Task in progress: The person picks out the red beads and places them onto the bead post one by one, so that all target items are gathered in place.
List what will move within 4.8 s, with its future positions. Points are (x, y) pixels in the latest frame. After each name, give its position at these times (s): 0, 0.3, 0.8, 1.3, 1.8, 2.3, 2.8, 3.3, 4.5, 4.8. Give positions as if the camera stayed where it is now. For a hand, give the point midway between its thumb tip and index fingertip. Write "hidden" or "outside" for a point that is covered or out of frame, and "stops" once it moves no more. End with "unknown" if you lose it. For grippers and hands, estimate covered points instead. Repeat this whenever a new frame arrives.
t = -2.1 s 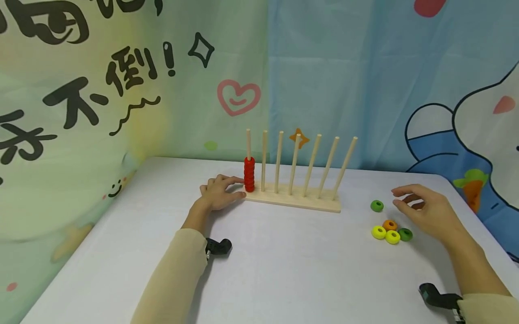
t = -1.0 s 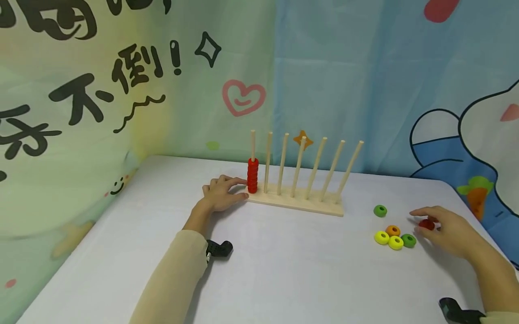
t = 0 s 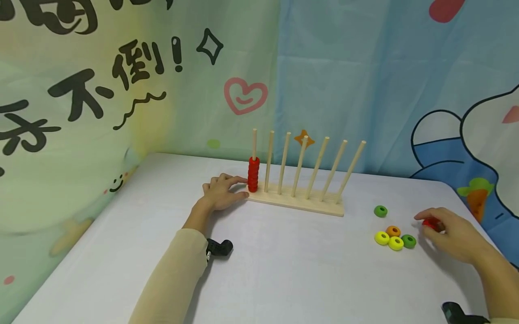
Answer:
red wooden bead: (430, 224) (429, 223) (423, 221) (408, 215) (392, 209) (380, 205) (363, 202) (341, 196) (308, 183) (297, 177)
right hand: (419, 223) (417, 223) (413, 222) (402, 215) (387, 209) (375, 204) (359, 202) (340, 198) (307, 185) (299, 180)

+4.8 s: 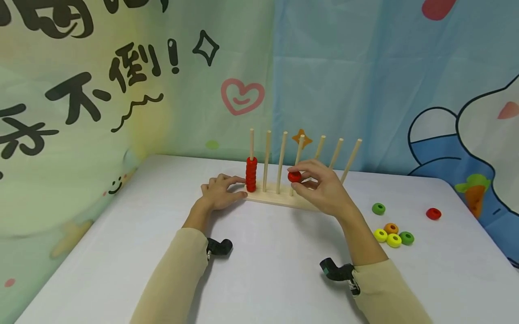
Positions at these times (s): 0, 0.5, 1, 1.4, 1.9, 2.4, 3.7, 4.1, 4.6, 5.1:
red wooden bead: (294, 176) (278, 165) (265, 156) (259, 143) (254, 133) (252, 130) (251, 155) stops
right hand: (296, 179) (280, 168) (267, 158) (261, 144) (256, 135) (254, 132) (268, 151) (278, 162) (291, 172) (309, 183)

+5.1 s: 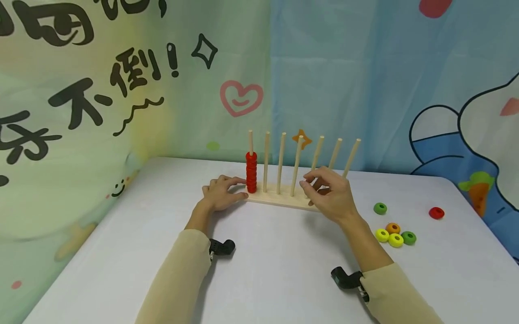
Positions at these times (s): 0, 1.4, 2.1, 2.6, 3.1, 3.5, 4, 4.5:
red wooden bead: (436, 213) (436, 213) (436, 213) (436, 213) (436, 213) (436, 213) (432, 212) (425, 214)
right hand: (308, 183) (351, 193) (385, 185) (396, 192) (411, 198) (422, 203) (429, 212) (424, 216)

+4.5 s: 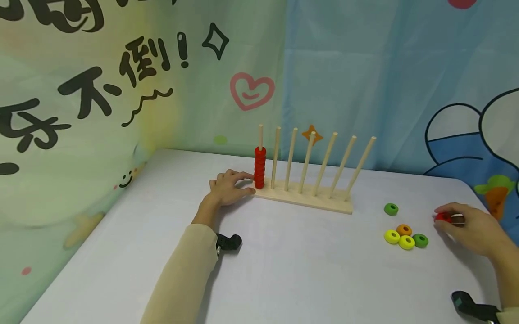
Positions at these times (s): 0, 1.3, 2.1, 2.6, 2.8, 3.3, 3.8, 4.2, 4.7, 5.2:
red wooden bead: (444, 218) (410, 201) (377, 195) (360, 194) (356, 193) (344, 186) (323, 179) (309, 168) (284, 161) (270, 149)
right hand: (438, 219) (404, 201) (373, 195) (358, 195) (355, 194) (342, 188) (324, 181) (309, 172) (286, 164) (273, 152)

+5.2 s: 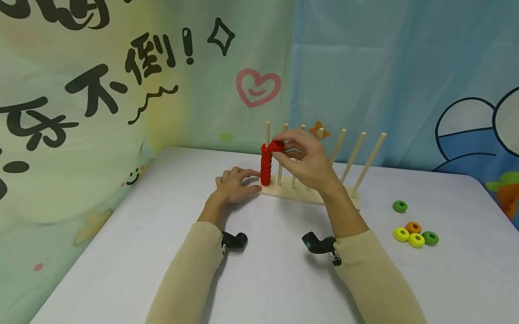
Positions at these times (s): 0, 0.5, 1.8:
red wooden bead: (277, 146) (272, 133) (267, 141)
right hand: (280, 149) (275, 136) (278, 146)

